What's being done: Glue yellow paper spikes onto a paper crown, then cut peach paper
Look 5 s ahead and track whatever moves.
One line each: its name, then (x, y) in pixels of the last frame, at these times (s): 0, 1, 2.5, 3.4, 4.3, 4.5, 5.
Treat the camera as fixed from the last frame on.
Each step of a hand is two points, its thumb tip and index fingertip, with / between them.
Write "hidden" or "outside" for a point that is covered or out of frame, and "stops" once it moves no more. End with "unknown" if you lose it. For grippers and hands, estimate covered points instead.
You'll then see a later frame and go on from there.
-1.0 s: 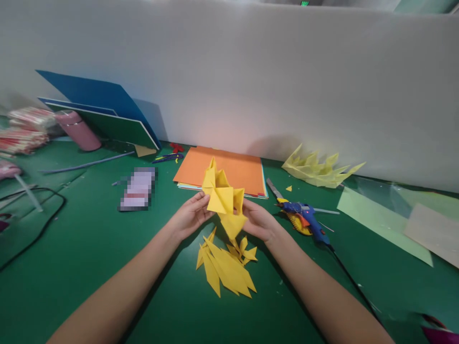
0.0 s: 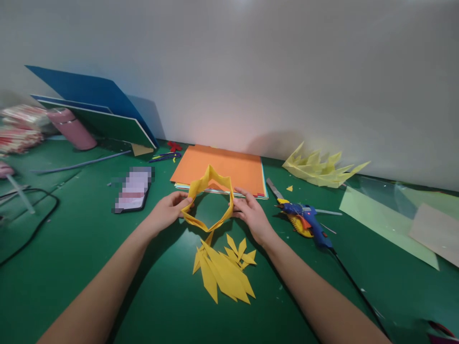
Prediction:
yellow paper crown: (209, 200) (210, 204) (206, 203) (211, 202) (210, 206) (211, 211) (209, 212)
left hand: (198, 199)/(193, 201) (186, 201)/(185, 180) (199, 220)/(203, 211) (191, 218)/(182, 209) (187, 219)/(183, 221) (187, 219)/(184, 221) (185, 215)/(185, 213)
right hand: (232, 198)/(234, 190) (239, 209)/(228, 189) (220, 223)/(225, 221) (229, 213)/(240, 210) (248, 217)/(234, 210) (245, 221)/(234, 209) (239, 229)/(241, 225)

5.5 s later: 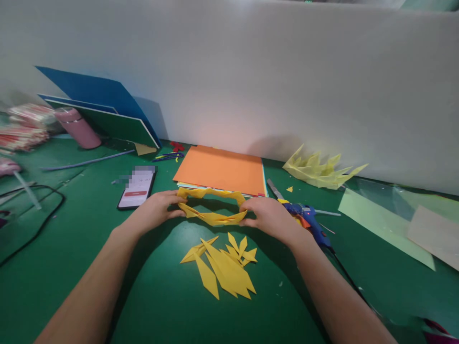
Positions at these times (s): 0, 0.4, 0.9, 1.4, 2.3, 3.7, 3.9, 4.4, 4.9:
blue hot glue gun: (307, 216) (307, 216) (307, 216) (305, 215) (279, 194) (268, 215) (265, 217) (257, 221) (256, 220)
left hand: (190, 213)/(188, 207) (195, 221)/(193, 205) (195, 213)/(194, 215) (221, 263)/(221, 270) (223, 287)/(219, 272) (214, 194)/(209, 197) (218, 196)/(213, 200) (215, 200)/(210, 205) (216, 201)/(211, 207)
right hand: (241, 224)/(241, 217) (241, 229)/(234, 208) (304, 223)/(320, 227) (293, 217)/(305, 227) (273, 198)/(271, 202) (249, 224)/(255, 230) (247, 228)/(249, 229) (248, 231)/(249, 225) (247, 232)/(246, 224)

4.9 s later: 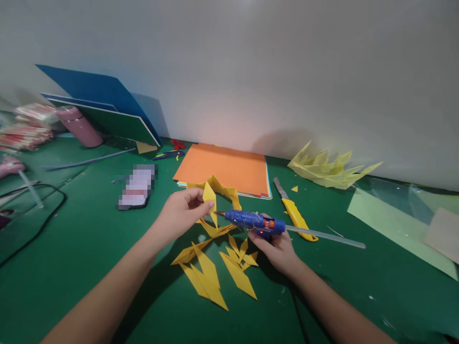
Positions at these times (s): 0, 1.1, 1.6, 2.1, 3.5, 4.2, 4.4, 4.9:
blue hot glue gun: (257, 224) (256, 226) (257, 226) (287, 192) (280, 205) stops
large yellow paper spike: (210, 201) (207, 197) (202, 193) (204, 194) (220, 211) (224, 215) (225, 215) (228, 216)
left hand: (215, 202)/(210, 209) (214, 196)/(208, 200) (210, 190)/(202, 196) (206, 195)/(198, 202) (220, 212)/(216, 217) (223, 217)/(225, 215) (223, 218)/(224, 218) (224, 219)/(225, 224)
right hand: (248, 235)/(247, 226) (249, 235)/(248, 225) (248, 235)/(253, 225) (283, 200)/(296, 194) (224, 231)/(225, 235) (228, 228)/(231, 234) stops

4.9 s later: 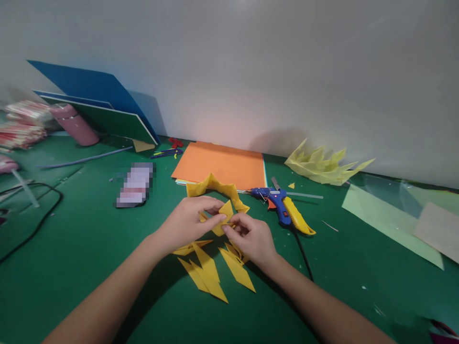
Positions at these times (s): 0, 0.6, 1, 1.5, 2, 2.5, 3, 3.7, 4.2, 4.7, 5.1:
yellow paper crown: (217, 203) (217, 202) (217, 203) (218, 201) (219, 201) (219, 202) (219, 202) (210, 200) (220, 199) (216, 191) (209, 189)
large yellow paper spike: (226, 212) (226, 215) (227, 217) (227, 217) (227, 218) (229, 219) (229, 218) (205, 200) (201, 200) hidden hidden
left hand: (222, 215)/(223, 219) (222, 218)/(222, 223) (222, 222)/(227, 218) (222, 219)/(226, 220) (223, 220)/(227, 221) (225, 224)/(229, 221) (227, 221)/(231, 223) (203, 204)/(206, 207) (198, 203)/(203, 206) (193, 205)/(202, 198) (184, 196)/(194, 178)
right hand: (224, 226)/(230, 230) (225, 226)/(230, 231) (226, 226)/(231, 231) (227, 223)/(228, 227) (226, 226)/(228, 233) (230, 226)/(234, 239) (228, 227)/(232, 238) (235, 223)/(231, 208) (229, 225)/(226, 218) (230, 224)/(224, 206) (245, 224)/(234, 229)

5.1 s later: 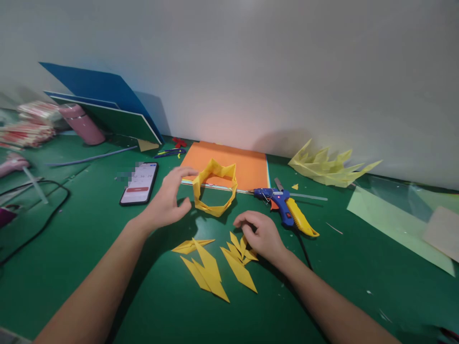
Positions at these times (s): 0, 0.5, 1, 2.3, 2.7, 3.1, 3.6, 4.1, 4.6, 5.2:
blue hot glue gun: (279, 202) (278, 200) (275, 189) (274, 196) (272, 199) (263, 210) (261, 212) (261, 212) (260, 213) (259, 216)
small yellow paper spike: hidden hidden hidden (224, 216) (214, 205) (212, 205) (212, 209) (213, 209) (212, 207) (209, 204)
left hand: (187, 195)/(198, 177) (236, 249)/(242, 255) (238, 248)/(241, 256) (220, 213)/(227, 220) (218, 203)/(219, 195) (210, 197)/(212, 191) (211, 199)/(212, 197) (213, 200)/(213, 197) (211, 198)/(213, 196) (210, 195)/(210, 193)
right hand: (247, 225)/(236, 228) (280, 211)/(296, 219) (277, 204)/(279, 203) (268, 209)/(261, 209) (265, 214)/(257, 213) (254, 226)/(254, 225) (253, 228)/(254, 227) (252, 228)/(258, 231) (252, 229)/(259, 228) (252, 232)/(258, 231)

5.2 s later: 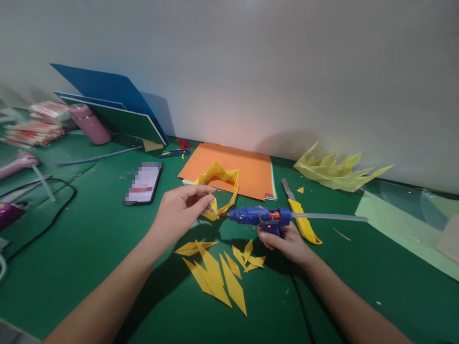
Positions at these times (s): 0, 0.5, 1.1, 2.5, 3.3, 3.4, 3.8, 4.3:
blue hot glue gun: (265, 219) (264, 219) (267, 210) (265, 204) (274, 208) stops
small yellow paper spike: (214, 205) (213, 203) (215, 206) (205, 195) (208, 200) (208, 201) (214, 212) hidden
left hand: (214, 196)/(214, 194) (212, 195)/(212, 192) (214, 197)/(213, 194) (198, 192)/(201, 194) (203, 198)/(208, 200) (205, 201)/(210, 203) (210, 211)/(214, 212) (210, 210)/(214, 211)
right hand: (256, 235)/(263, 234) (256, 235)/(260, 234) (264, 223)/(265, 228) (266, 207)/(268, 215) (216, 220)/(215, 215) (218, 219)/(220, 217) (219, 220)/(226, 218) (219, 221)/(225, 218)

